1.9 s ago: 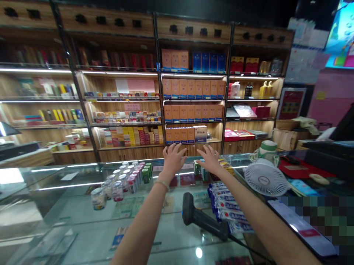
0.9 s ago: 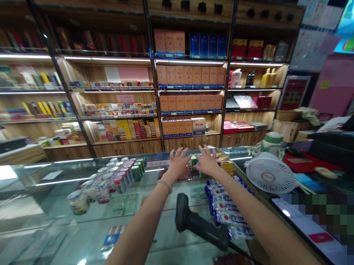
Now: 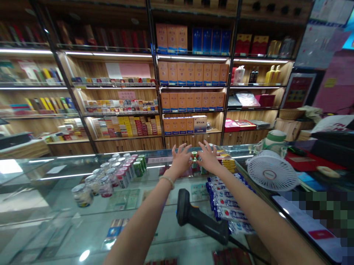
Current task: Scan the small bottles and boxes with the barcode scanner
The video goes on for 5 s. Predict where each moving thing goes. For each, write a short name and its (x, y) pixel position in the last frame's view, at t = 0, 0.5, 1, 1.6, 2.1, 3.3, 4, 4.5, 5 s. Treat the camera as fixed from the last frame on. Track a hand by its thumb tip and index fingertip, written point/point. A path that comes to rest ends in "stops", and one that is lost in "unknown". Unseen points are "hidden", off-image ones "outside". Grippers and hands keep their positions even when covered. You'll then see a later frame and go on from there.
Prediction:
black handheld barcode scanner: (198, 218) (198, 218) (198, 218) (198, 218) (198, 218) (191, 216) (190, 230) (186, 231) (185, 213)
small green mint box: (195, 163) (189, 159) (178, 171) (174, 173) (176, 172) (172, 172) stops
left hand: (191, 161)/(192, 160) (186, 162)/(188, 158) (173, 175)/(175, 169) (169, 181)/(167, 170) (166, 179)/(165, 173) (163, 178)/(162, 173) stops
right hand: (197, 161)/(198, 159) (193, 160)/(193, 157) (181, 173)/(180, 167) (184, 174)/(183, 168) (186, 174)/(185, 168) (189, 224)/(194, 199) (193, 239)/(191, 217) (194, 237)/(191, 215) (192, 213)/(193, 197)

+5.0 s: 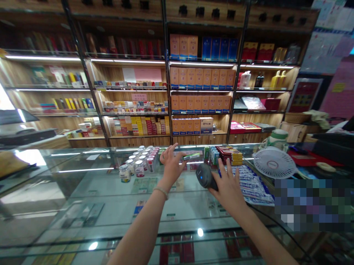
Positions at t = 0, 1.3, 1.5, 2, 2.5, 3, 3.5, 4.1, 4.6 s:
black handheld barcode scanner: (209, 179) (205, 182) (209, 189) stops
small green mint box: (192, 156) (192, 156) (192, 156) (190, 156) (191, 158) (193, 161) (184, 157) (160, 158) (159, 160)
left hand: (185, 160)/(185, 156) (185, 160)/(185, 157) (186, 160)/(185, 157) (185, 161)/(184, 157) (189, 165)/(188, 162) (189, 160)/(189, 157) (181, 156)/(181, 154) (157, 155)/(159, 154) (154, 158)/(156, 158)
right hand: (211, 184)/(211, 174) (202, 182)/(208, 168) (201, 165)/(202, 154) (197, 159)/(195, 153) (195, 158)/(194, 156) (196, 160)/(195, 158) (187, 156)/(186, 155) (164, 156)/(165, 154) (162, 159)/(162, 158)

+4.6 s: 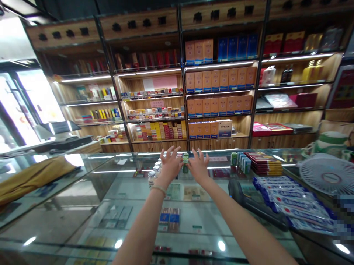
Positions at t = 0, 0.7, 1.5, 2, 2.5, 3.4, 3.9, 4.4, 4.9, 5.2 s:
left hand: (181, 163)/(183, 163) (181, 166)/(183, 164) (181, 168)/(183, 165) (181, 168)/(183, 165) (181, 168)/(184, 165) (184, 159)/(185, 151) (199, 151)/(198, 143) (221, 147)/(220, 140) (227, 150)/(227, 142) (229, 154)/(229, 148)
right hand: (188, 165)/(188, 163) (187, 168)/(187, 166) (188, 174)/(190, 172) (189, 173)/(190, 171) (189, 173)/(190, 170) (190, 167)/(196, 154) (207, 157)/(211, 146) (235, 152)/(239, 142) (235, 152)/(235, 144) (236, 154)/(234, 148)

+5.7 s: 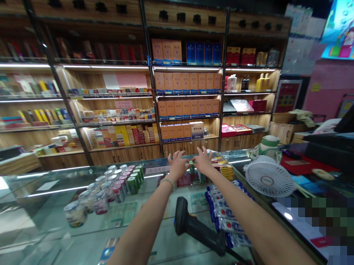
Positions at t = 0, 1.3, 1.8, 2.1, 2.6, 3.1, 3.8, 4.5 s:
black handheld barcode scanner: (196, 227) (196, 227) (196, 227) (196, 227) (196, 227) (196, 227) (189, 225) (188, 232)
small green mint box: (192, 167) (169, 179) (170, 184) stops
left hand: (189, 166)/(189, 164) (163, 184)/(164, 178) (165, 189)/(166, 181) (161, 190)/(161, 179) (162, 189)/(161, 183) stops
right hand: (194, 164)/(193, 162) (173, 183)/(171, 177) (175, 188)/(171, 181) (175, 187)/(174, 181) (182, 184)/(179, 178) (182, 191)/(179, 173) (187, 234)/(193, 215) (192, 248)/(189, 221)

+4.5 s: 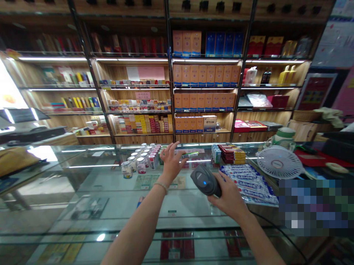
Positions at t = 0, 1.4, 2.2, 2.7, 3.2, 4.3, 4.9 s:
small green mint box: (192, 155) (192, 154) (190, 152) (192, 155) (192, 150) (160, 155) (160, 163)
left hand: (186, 158)/(185, 154) (185, 157)/(186, 154) (185, 156)/(184, 152) (188, 159)/(187, 155) (187, 155)/(186, 146) (156, 156)/(157, 154) (156, 161)/(157, 159)
right hand: (211, 193)/(209, 178) (206, 186)/(209, 178) (198, 159)/(199, 148) (197, 154)/(197, 152) (194, 148)/(195, 147) (162, 157)/(164, 156) (162, 161)/(163, 160)

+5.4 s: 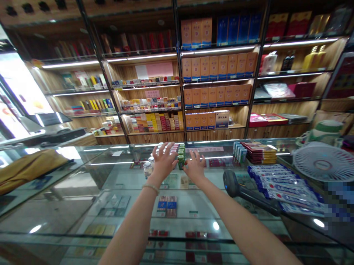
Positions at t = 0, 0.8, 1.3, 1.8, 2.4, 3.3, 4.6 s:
small light blue mint box: (240, 155) (240, 155) (240, 155) (240, 155) (240, 155) (241, 152) (227, 149)
left hand: (176, 160)/(177, 157) (176, 157)/(178, 146) (185, 147)/(186, 136) (218, 143)/(218, 133) (233, 139)/(235, 129) (235, 152)/(241, 147) (223, 156)/(223, 150)
right hand: (184, 166)/(185, 165) (184, 162)/(187, 151) (196, 150)/(200, 135) (232, 144)/(235, 130) (249, 141)/(249, 128) (247, 152)/(246, 146) (239, 147)/(237, 145)

